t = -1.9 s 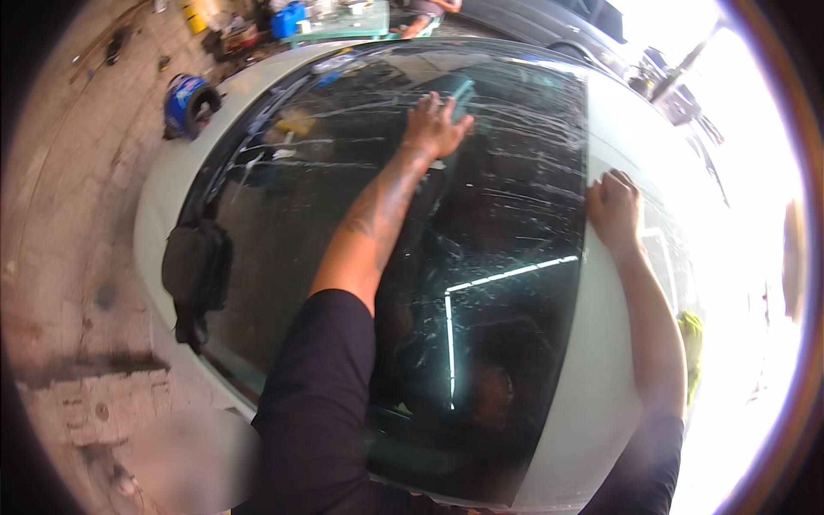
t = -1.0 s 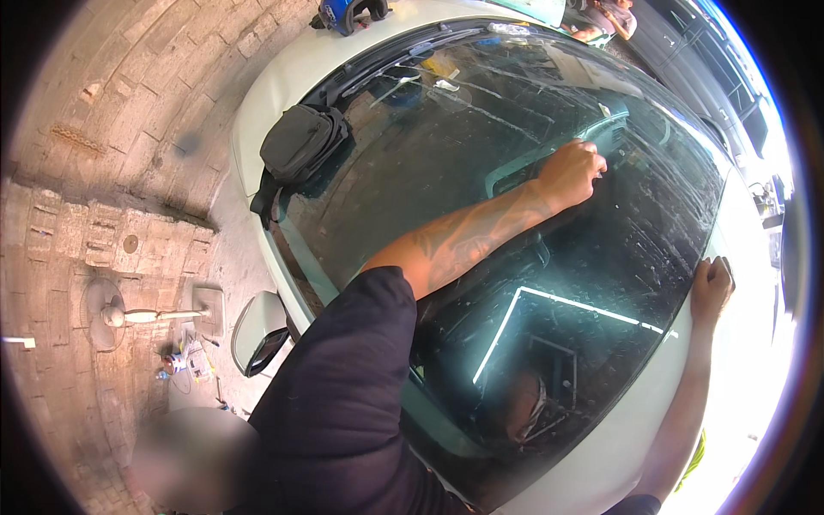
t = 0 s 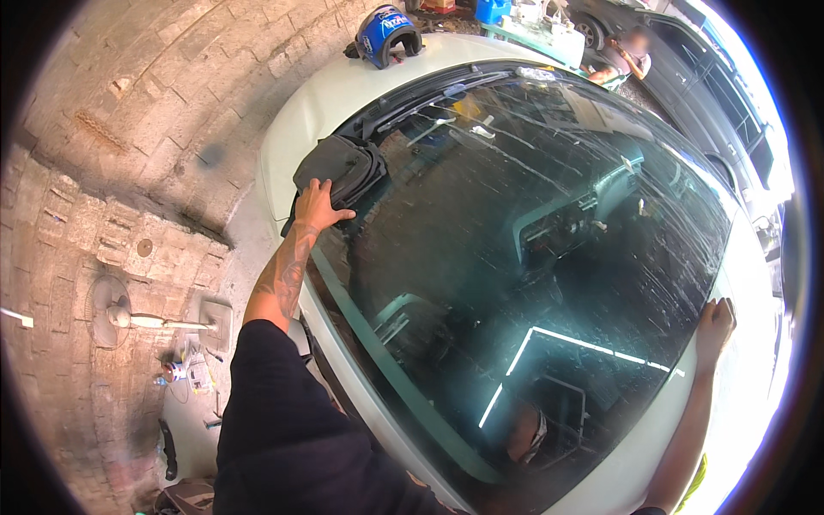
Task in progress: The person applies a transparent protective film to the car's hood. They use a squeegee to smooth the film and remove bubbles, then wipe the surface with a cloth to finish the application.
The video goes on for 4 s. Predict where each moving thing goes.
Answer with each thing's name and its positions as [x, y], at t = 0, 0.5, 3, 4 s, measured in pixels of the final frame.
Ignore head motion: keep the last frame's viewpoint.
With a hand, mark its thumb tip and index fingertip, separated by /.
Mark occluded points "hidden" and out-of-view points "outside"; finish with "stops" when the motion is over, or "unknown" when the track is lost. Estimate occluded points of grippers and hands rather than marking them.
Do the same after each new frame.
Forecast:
black sling bag: [339, 171] [305, 124] [359, 100] [359, 100]
left hand: [346, 213]/[329, 183] [277, 107]/[268, 112] [415, 168]/[409, 155] [655, 259]/[649, 214]
right hand: [715, 303]/[715, 317] [721, 309]/[720, 321] [732, 331]/[732, 340] [711, 289]/[710, 298]

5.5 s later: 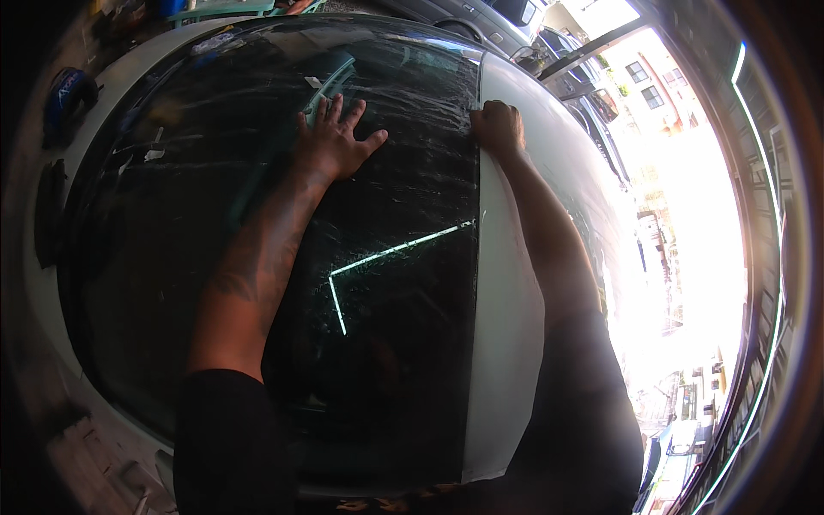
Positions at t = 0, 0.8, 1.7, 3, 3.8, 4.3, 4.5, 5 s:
left hand: [382, 136]/[356, 101] [362, 129]/[335, 97] [380, 145]/[358, 115] [312, 108]/[302, 143] [331, 117]/[323, 147] [322, 117]/[321, 139] [294, 111]/[293, 130] [288, 107]/[278, 134]
right hand: [476, 115]/[483, 122] [470, 150]/[478, 157] [497, 116]/[504, 122] [473, 181]/[486, 192] [482, 122]/[490, 130] [487, 127]/[493, 133] [478, 198]/[483, 206] [474, 182]/[476, 187]

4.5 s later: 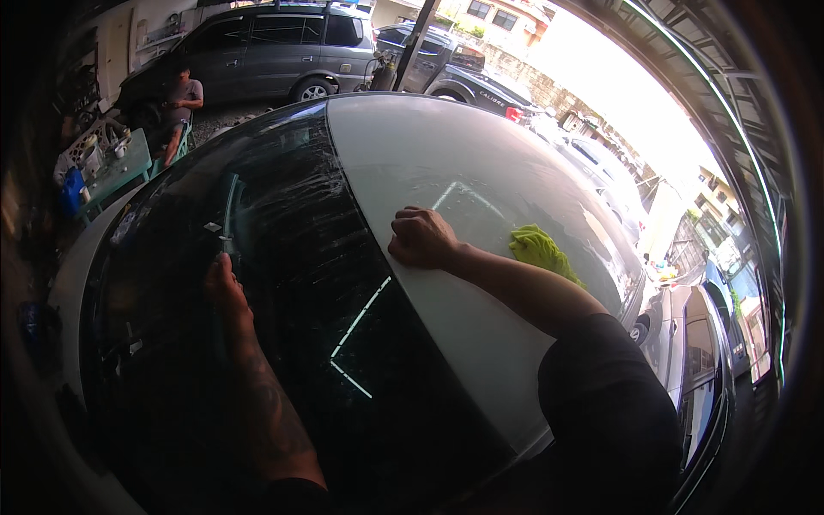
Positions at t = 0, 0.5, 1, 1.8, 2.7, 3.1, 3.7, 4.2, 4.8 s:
right hand: [396, 232]/[405, 235] [386, 222]/[392, 224] [389, 222]/[400, 224] [382, 190]/[390, 194] [389, 230]/[399, 233] [399, 213]/[412, 214] [413, 197]/[426, 198] [400, 198]/[415, 198] [404, 184]/[416, 186]

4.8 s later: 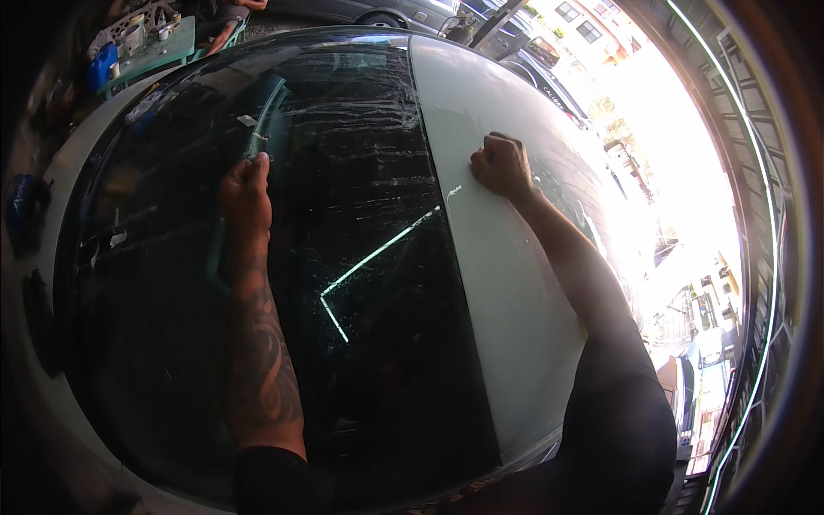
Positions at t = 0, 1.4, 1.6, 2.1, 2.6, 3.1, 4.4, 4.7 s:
small gray clay bar: hidden [500, 140] [506, 176] [496, 182] [496, 187] [483, 159] [490, 164] [495, 163]
left hand: [262, 153]/[262, 186] [281, 154]/[278, 193] [271, 150]/[270, 187] stops
right hand: [481, 150]/[491, 157] [502, 131]/[514, 139] [504, 154]/[519, 161] [498, 161]/[509, 166] [497, 163]/[512, 170] [487, 142]/[499, 147] [495, 147]/[506, 153] [489, 144]/[502, 150]

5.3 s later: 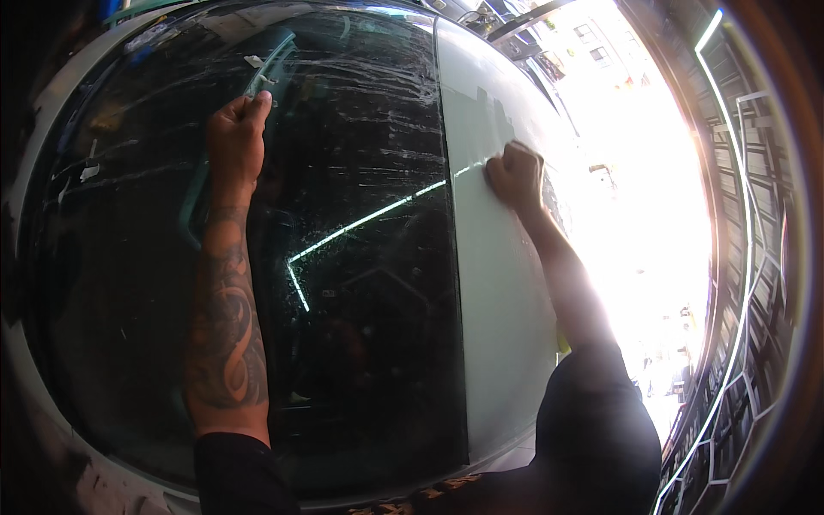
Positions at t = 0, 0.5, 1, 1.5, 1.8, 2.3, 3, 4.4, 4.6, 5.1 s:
small gray clay bar: [489, 175] [480, 158] [502, 146] [514, 141] [512, 188] [503, 205] [501, 157] [513, 203] [513, 182] [515, 203]
left hand: [272, 92]/[263, 132] [273, 93]/[266, 131] [281, 96]/[274, 131] [277, 98]/[270, 131] [263, 96]/[256, 129] [261, 94]/[254, 130] [273, 95]/[266, 128] [256, 93]/[245, 128] stops
right hand: [501, 159]/[511, 168] [498, 146]/[509, 154] [506, 136]/[517, 145] [521, 134]/[529, 142] [519, 170]/[530, 179] [514, 186]/[525, 195] [519, 149]/[526, 157] [527, 190]/[536, 200] [526, 171]/[535, 179] [525, 183]/[535, 192]

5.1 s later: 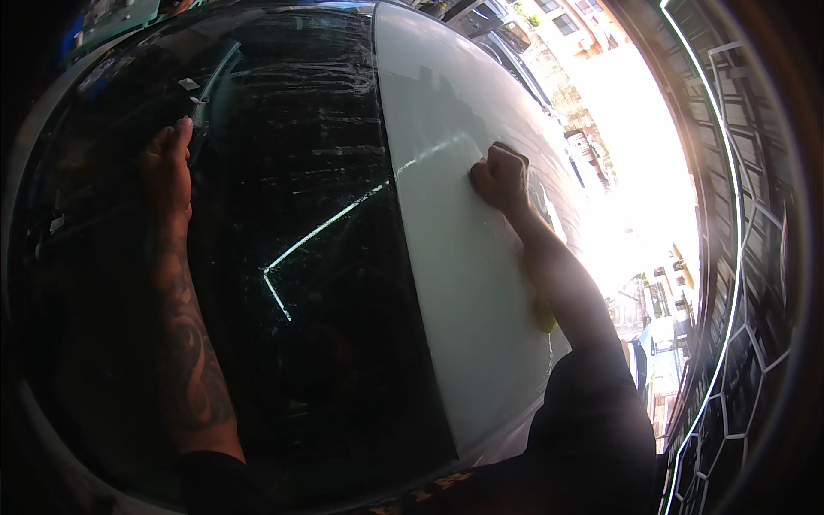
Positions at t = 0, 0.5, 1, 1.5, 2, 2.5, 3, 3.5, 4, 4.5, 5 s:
small gray clay bar: [472, 179] [476, 203] [477, 216] [458, 147] [457, 112] [465, 98] [465, 93] [463, 124] [465, 198] [437, 179] [429, 114]
right hand: [480, 156]/[492, 164] [484, 178]/[497, 184] [483, 184]/[496, 193] [470, 131]/[481, 138] [468, 105]/[478, 112] [469, 93]/[477, 98] [466, 85]/[473, 91] [474, 115]/[483, 121] [477, 177]/[491, 186] [453, 159]/[467, 167] [432, 101]/[441, 108]

